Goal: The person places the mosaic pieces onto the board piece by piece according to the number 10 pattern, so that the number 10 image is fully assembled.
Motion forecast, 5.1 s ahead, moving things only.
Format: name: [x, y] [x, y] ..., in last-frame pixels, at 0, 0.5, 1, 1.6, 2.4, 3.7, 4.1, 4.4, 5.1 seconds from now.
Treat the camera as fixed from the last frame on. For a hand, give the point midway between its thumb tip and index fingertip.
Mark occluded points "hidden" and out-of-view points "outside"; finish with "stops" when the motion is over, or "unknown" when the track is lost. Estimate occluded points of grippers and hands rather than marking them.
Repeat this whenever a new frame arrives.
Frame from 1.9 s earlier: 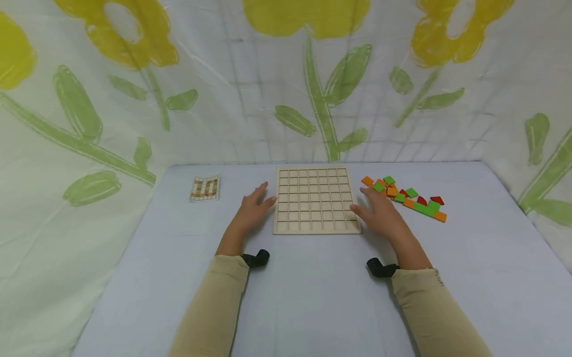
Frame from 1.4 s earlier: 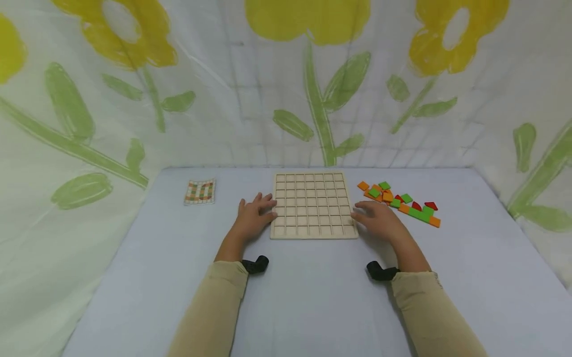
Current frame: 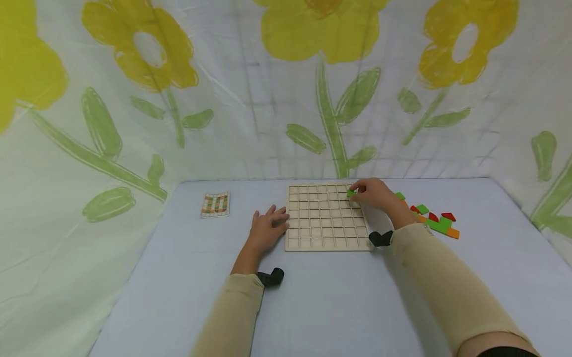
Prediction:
green square tile: [351, 194] [344, 205] stops
orange square tile: [377, 196] [377, 196] [377, 196] [377, 196] [372, 200] [333, 196] stops
right hand: [346, 195] [339, 204] [354, 194] [389, 194] [369, 201] [329, 195] [331, 195] [357, 189] [403, 209]

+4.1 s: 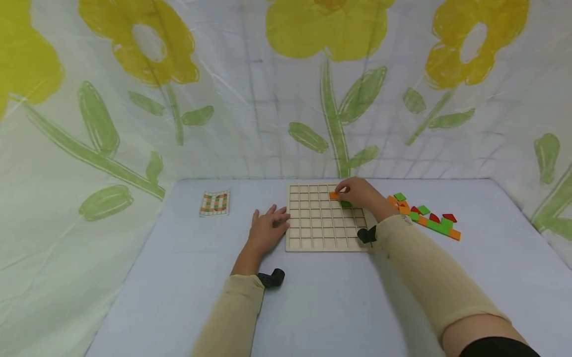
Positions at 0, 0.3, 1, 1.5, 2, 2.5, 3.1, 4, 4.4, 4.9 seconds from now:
red quarter-circle tile: hidden hidden [402, 209] [398, 208] [391, 199] [362, 192] [347, 191] [343, 196] stops
right hand: [333, 195] [359, 189] [405, 210] [397, 214] [391, 204] [361, 194] [344, 193] [340, 195] [340, 195] [369, 188]

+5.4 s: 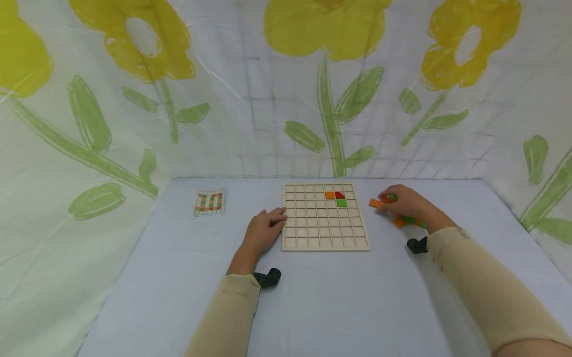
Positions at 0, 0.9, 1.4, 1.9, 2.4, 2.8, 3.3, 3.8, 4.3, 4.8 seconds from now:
orange square tile: [380, 205] [355, 200] [343, 212] stops
green square tile: [393, 197] [393, 197] [393, 197] [393, 197] [393, 197] [392, 197] [387, 201] [385, 204] [370, 204] [347, 220]
right hand: [374, 203] [353, 202] [341, 211] [348, 206] [387, 196] [381, 201] [383, 201] [383, 204] [367, 205] [344, 221]

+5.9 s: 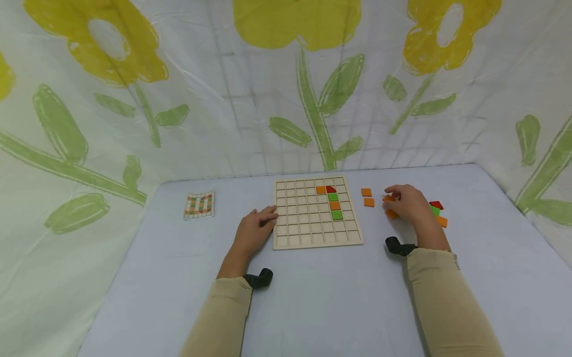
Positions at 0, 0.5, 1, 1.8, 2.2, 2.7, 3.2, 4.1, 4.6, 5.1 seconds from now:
red quarter-circle tile: [402, 199] [402, 199] [402, 199] [403, 197] [400, 200] [396, 196] [366, 208] [343, 221] [338, 225] [339, 224]
right hand: [380, 198] [379, 199] [391, 196] [393, 197] [395, 201] [389, 200] [364, 209] [340, 220] [335, 222] [349, 202]

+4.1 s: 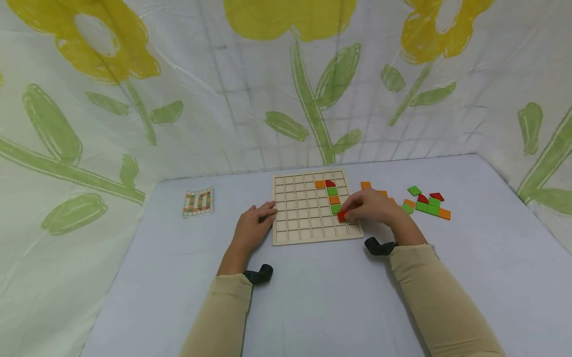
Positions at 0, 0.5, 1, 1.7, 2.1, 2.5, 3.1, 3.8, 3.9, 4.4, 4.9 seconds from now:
orange square tile: [369, 196] [369, 196] [369, 196] [369, 196] [371, 198] [369, 197] [330, 217] [327, 220] stops
right hand: [339, 215] [335, 217] [348, 196] [362, 195] [369, 199] [366, 198] [326, 219] [326, 219] [332, 213] [403, 191] [412, 198]

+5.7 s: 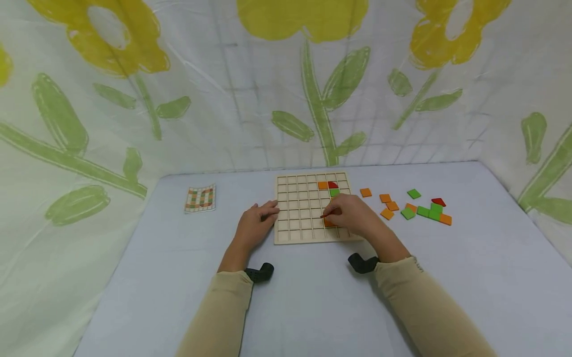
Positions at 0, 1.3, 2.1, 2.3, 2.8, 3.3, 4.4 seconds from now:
green square tile: [414, 193] [414, 193] [414, 193] [414, 193] [414, 193] [392, 195] [315, 212]
right hand: [323, 217] [316, 225] [362, 196] [372, 194] [376, 194] [388, 196] [313, 210]

